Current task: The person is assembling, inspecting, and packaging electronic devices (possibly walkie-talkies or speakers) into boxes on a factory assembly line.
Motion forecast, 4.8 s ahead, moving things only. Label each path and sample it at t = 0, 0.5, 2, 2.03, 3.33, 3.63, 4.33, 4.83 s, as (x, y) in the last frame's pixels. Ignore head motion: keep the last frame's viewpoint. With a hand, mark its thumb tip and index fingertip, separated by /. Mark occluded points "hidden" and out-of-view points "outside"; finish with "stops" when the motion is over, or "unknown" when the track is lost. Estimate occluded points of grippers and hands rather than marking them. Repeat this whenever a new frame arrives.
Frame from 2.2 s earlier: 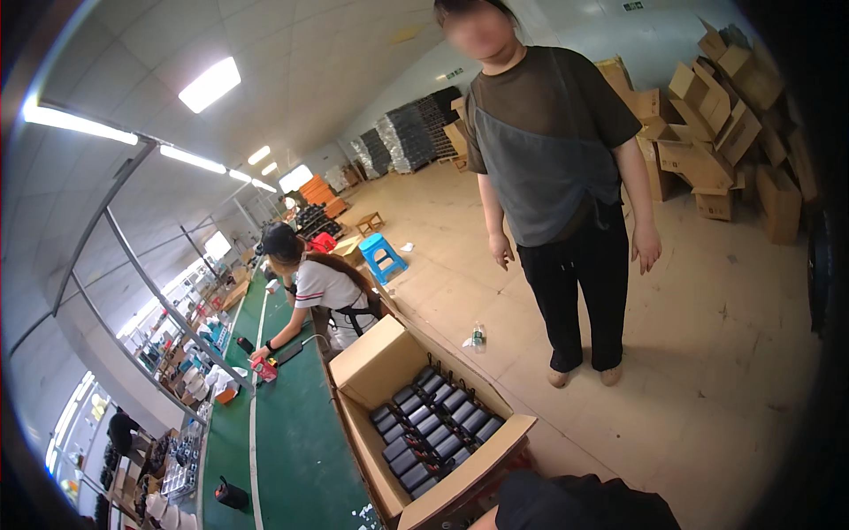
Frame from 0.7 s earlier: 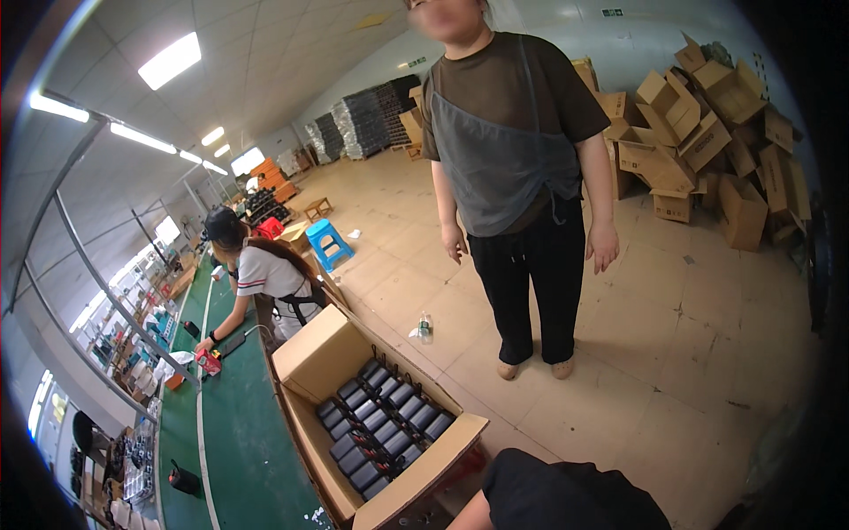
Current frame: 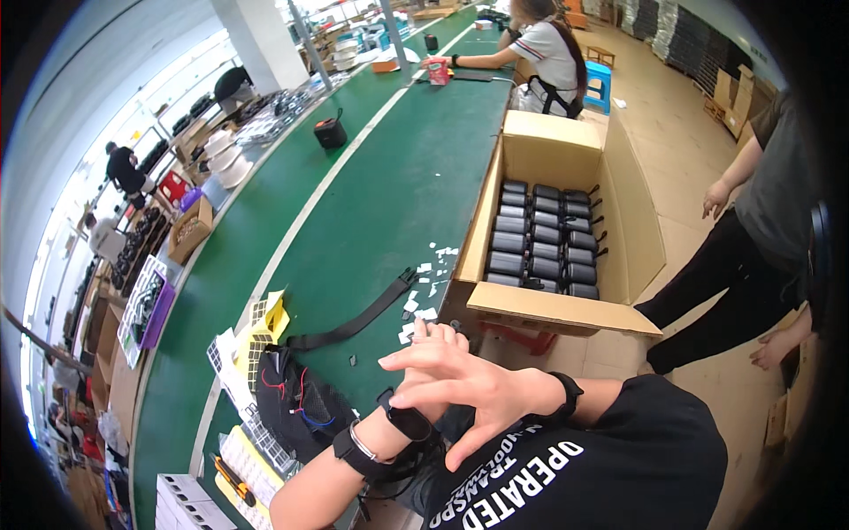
left hand: (459, 373)/(457, 339) (453, 374)/(453, 344) outside outside outside (339, 529)/outside (382, 481)/(434, 509) (299, 500)/(335, 526)
right hand: (449, 469)/(397, 397) (430, 450)/(391, 382) (408, 351)/(405, 325) (403, 353)/(401, 327) (401, 360)/(392, 343) (398, 361)/(390, 350) (395, 365)/(388, 352) (402, 367)/(393, 348)

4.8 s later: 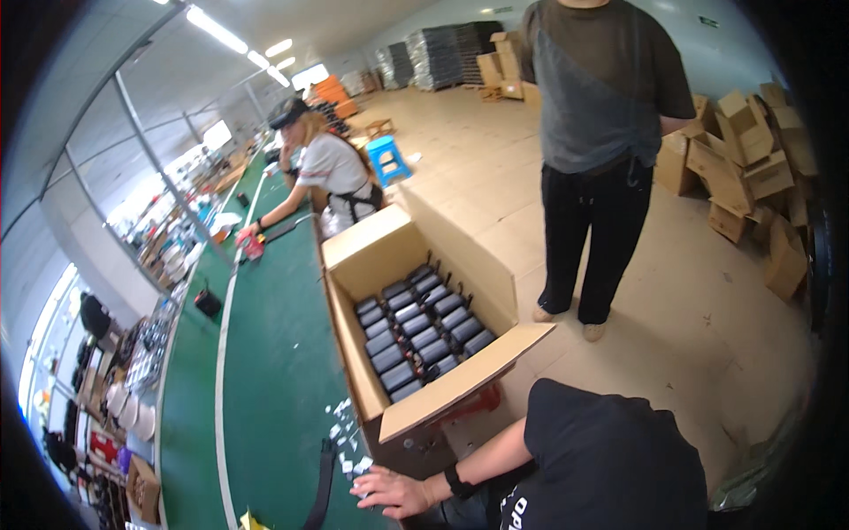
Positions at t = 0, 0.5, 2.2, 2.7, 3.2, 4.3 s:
right hand: (384, 511)/(363, 503) (393, 508)/(371, 502) (397, 501)/(376, 491) (394, 507)/(371, 500) (400, 502)/(380, 495) (352, 511)/(306, 488)

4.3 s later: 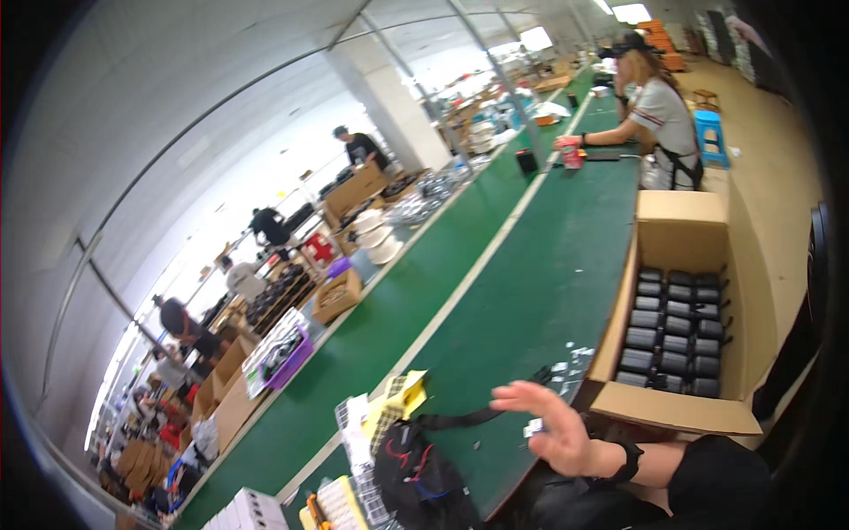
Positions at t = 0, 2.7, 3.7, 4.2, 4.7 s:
right hand: (530, 444)/(518, 397) outside unknown

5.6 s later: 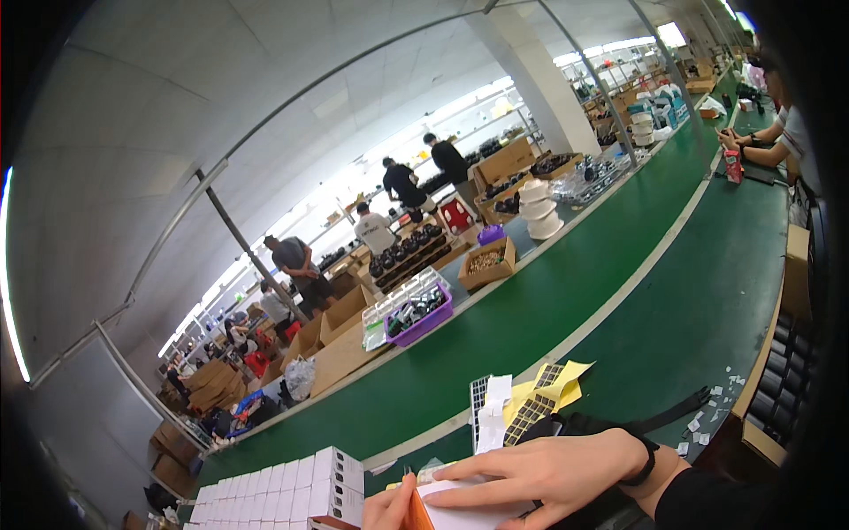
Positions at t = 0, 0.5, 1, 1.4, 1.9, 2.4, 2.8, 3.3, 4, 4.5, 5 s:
white and orange product box: (458, 510) (413, 518) (409, 509) (425, 520) (411, 495) (428, 491) (440, 482) (449, 457) (435, 444) (460, 443) (446, 398)
white translucent plastic bag: hidden hidden hidden (458, 527) (464, 502) (471, 474) (484, 453) (484, 440) (480, 407) (516, 364) (603, 302)
left hand: outside/(409, 482) outside/(376, 487) outside/(359, 478) outside/(380, 488) (455, 518)/(387, 458) (465, 514)/(406, 451) (472, 499)/(407, 443) (485, 488)/(411, 429) (476, 471)/(408, 424) (486, 472)/(427, 420) (449, 404)/(415, 375)
right hand: outside/(441, 498) outside/(407, 501) (449, 525)/(401, 479) (476, 417)/(460, 435) (460, 482)/(437, 466) (479, 486)/(464, 455) (494, 469)/(481, 440) (488, 429)/(488, 425) (504, 355)/(490, 346) (538, 308)/(521, 316) (637, 283)/(622, 271)

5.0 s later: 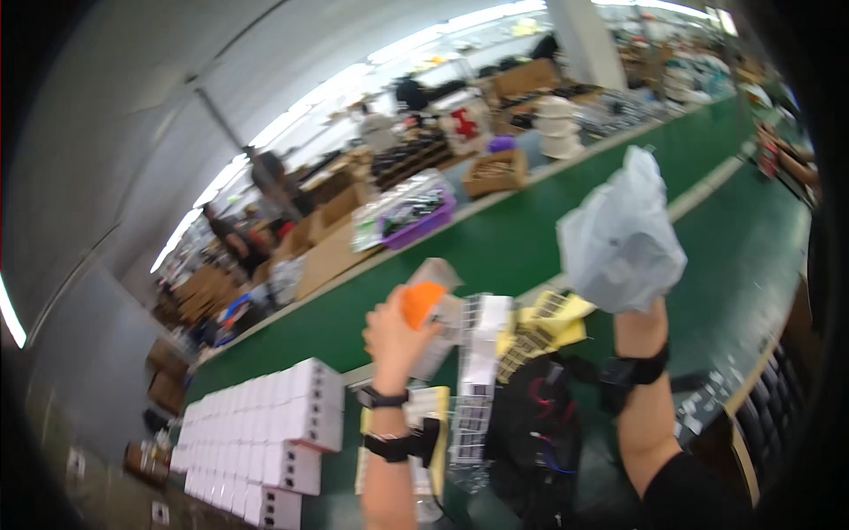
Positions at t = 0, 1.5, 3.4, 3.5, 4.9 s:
white and orange product box: (430, 315) (535, 220) stops
white translucent plastic bag: (621, 238) (574, 239) (403, 264) (429, 281) (460, 260)
black speaker with orange knob: hidden hidden (516, 231) (520, 235) (446, 399)
left hand: (433, 322)/(398, 285) (540, 337)/(486, 259) (384, 292)/(394, 300) (421, 302)/(415, 297) (471, 456)/(378, 392)
right hand: (661, 229)/(647, 211) (625, 221)/(593, 214) (521, 224)/(509, 230) (526, 250)/(523, 219) (485, 443)/(465, 342)

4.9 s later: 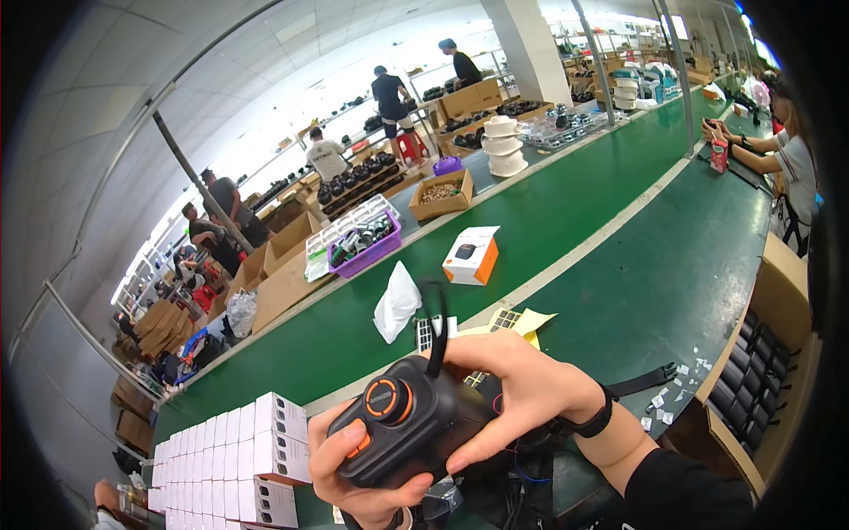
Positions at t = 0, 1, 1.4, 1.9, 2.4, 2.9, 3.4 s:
black speaker with orange knob: (409, 427) (363, 388) (350, 382) (367, 387) (376, 399) (371, 397) (371, 394)
left hand: (440, 479)/(342, 425) (296, 404)/(332, 371) (326, 398)/(376, 364) (312, 399)/(353, 368) (329, 427)/(305, 384) (354, 429)/(307, 394) (372, 423)/(315, 392)
right hand: (452, 466)/(422, 370) (420, 398)/(409, 318) (400, 431)/(388, 333) (413, 408)/(406, 313) (412, 404)/(409, 340) (418, 419)/(410, 413) (431, 409)/(427, 404)

